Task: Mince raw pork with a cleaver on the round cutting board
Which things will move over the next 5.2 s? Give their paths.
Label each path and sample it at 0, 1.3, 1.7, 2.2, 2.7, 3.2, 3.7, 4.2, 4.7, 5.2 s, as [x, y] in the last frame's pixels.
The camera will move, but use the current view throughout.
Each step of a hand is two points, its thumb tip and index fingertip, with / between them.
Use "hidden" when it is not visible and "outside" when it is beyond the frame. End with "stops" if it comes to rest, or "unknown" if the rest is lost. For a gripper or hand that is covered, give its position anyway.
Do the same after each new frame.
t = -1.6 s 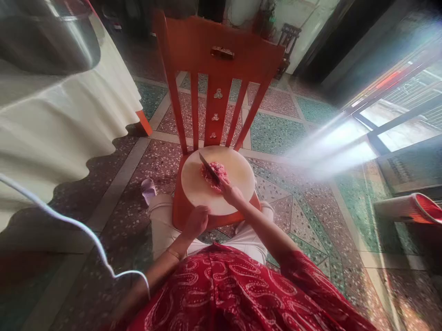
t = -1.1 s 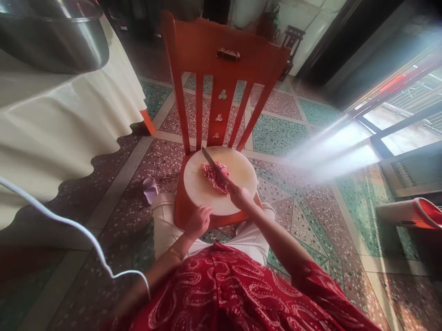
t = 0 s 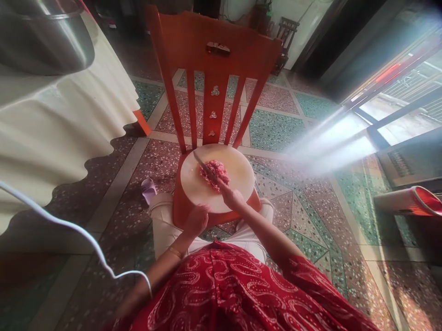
steel cleaver: [208, 170] [215, 171] [216, 171] [235, 192] [222, 159] [216, 170] [219, 156] [220, 170] [220, 152] [220, 170]
right hand: [224, 192]/[221, 179] [230, 187]/[228, 178] [230, 187]/[228, 177] [238, 210]/[237, 205] [225, 181]/[225, 174] [229, 186]/[225, 177] [232, 182]/[229, 173] [232, 185]/[228, 178] [233, 182]/[230, 172] [233, 185]/[230, 178]

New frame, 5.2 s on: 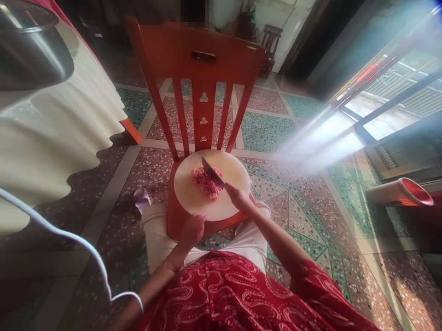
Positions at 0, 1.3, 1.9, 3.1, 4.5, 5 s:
steel cleaver: [213, 174] [227, 170] [222, 168] [210, 179] [211, 166] [210, 175]
right hand: [227, 188]/[224, 181] [239, 185]/[235, 189] [236, 177]/[234, 183] [224, 193]/[220, 183] [228, 188]/[224, 179] [228, 190]/[224, 181]

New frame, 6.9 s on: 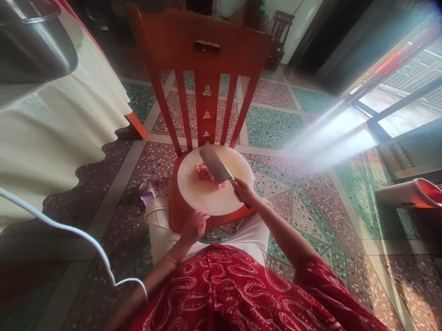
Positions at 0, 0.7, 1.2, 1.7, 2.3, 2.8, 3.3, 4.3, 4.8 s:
steel cleaver: [217, 165] [210, 174] [213, 150] [209, 173] [207, 177] [201, 165] [203, 176] [214, 172] [242, 180]
right hand: [233, 182]/[230, 176] [225, 190]/[221, 178] [227, 184]/[225, 172] [223, 190]/[218, 179] [221, 192]/[217, 181] [220, 191]/[216, 179] [218, 193]/[214, 182] [222, 189]/[223, 179] [250, 199]/[248, 193]

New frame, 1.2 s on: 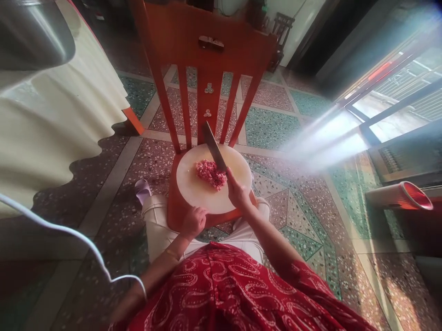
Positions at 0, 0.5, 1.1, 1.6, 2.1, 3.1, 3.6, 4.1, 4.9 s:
steel cleaver: [215, 150] [210, 172] [207, 176] [202, 164] [204, 175] [214, 172] [241, 181] [218, 161] [217, 148]
right hand: [228, 184]/[225, 172] [223, 190]/[218, 179] [221, 191]/[217, 181] [220, 191]/[217, 179] [218, 192]/[214, 182] [222, 189]/[223, 179] [249, 199]/[247, 193] [227, 184]/[226, 176] [229, 185]/[227, 171]

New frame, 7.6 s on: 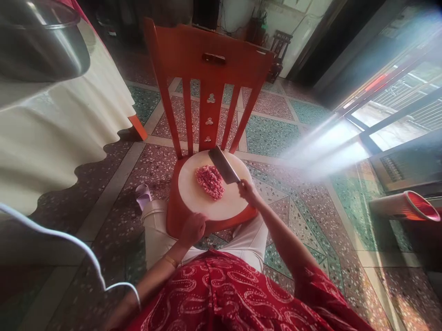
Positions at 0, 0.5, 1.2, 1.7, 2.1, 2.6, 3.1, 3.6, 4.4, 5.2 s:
steel cleaver: [225, 166] [226, 161] [218, 184] [218, 161] [214, 182] [208, 182] [206, 175] [207, 186] [205, 175] [206, 184]
right hand: [239, 184]/[236, 184] [238, 165]/[242, 171] [237, 191]/[233, 187] [226, 193]/[224, 179] [226, 203]/[226, 188] [225, 205]/[222, 192] [223, 205]/[219, 192] stops

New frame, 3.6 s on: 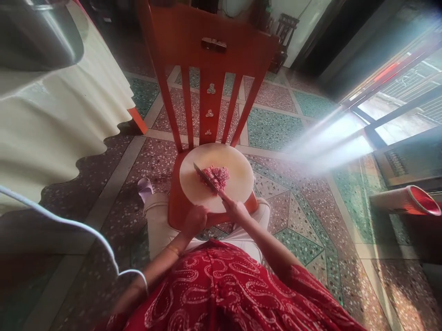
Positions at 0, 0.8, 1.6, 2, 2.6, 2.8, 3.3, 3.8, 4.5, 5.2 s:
steel cleaver: [207, 178] [205, 168] [205, 177] [202, 169] [203, 169] [207, 179] [203, 187] [215, 174] [206, 161] [205, 166]
right hand: [223, 202]/[220, 189] [225, 200]/[222, 187] [222, 199]/[219, 187] [222, 198]/[219, 186] [224, 198]/[221, 186] [224, 199]/[221, 188] [226, 211]/[220, 200] [225, 195]/[224, 186] [223, 189]/[221, 176] [226, 195]/[223, 183]

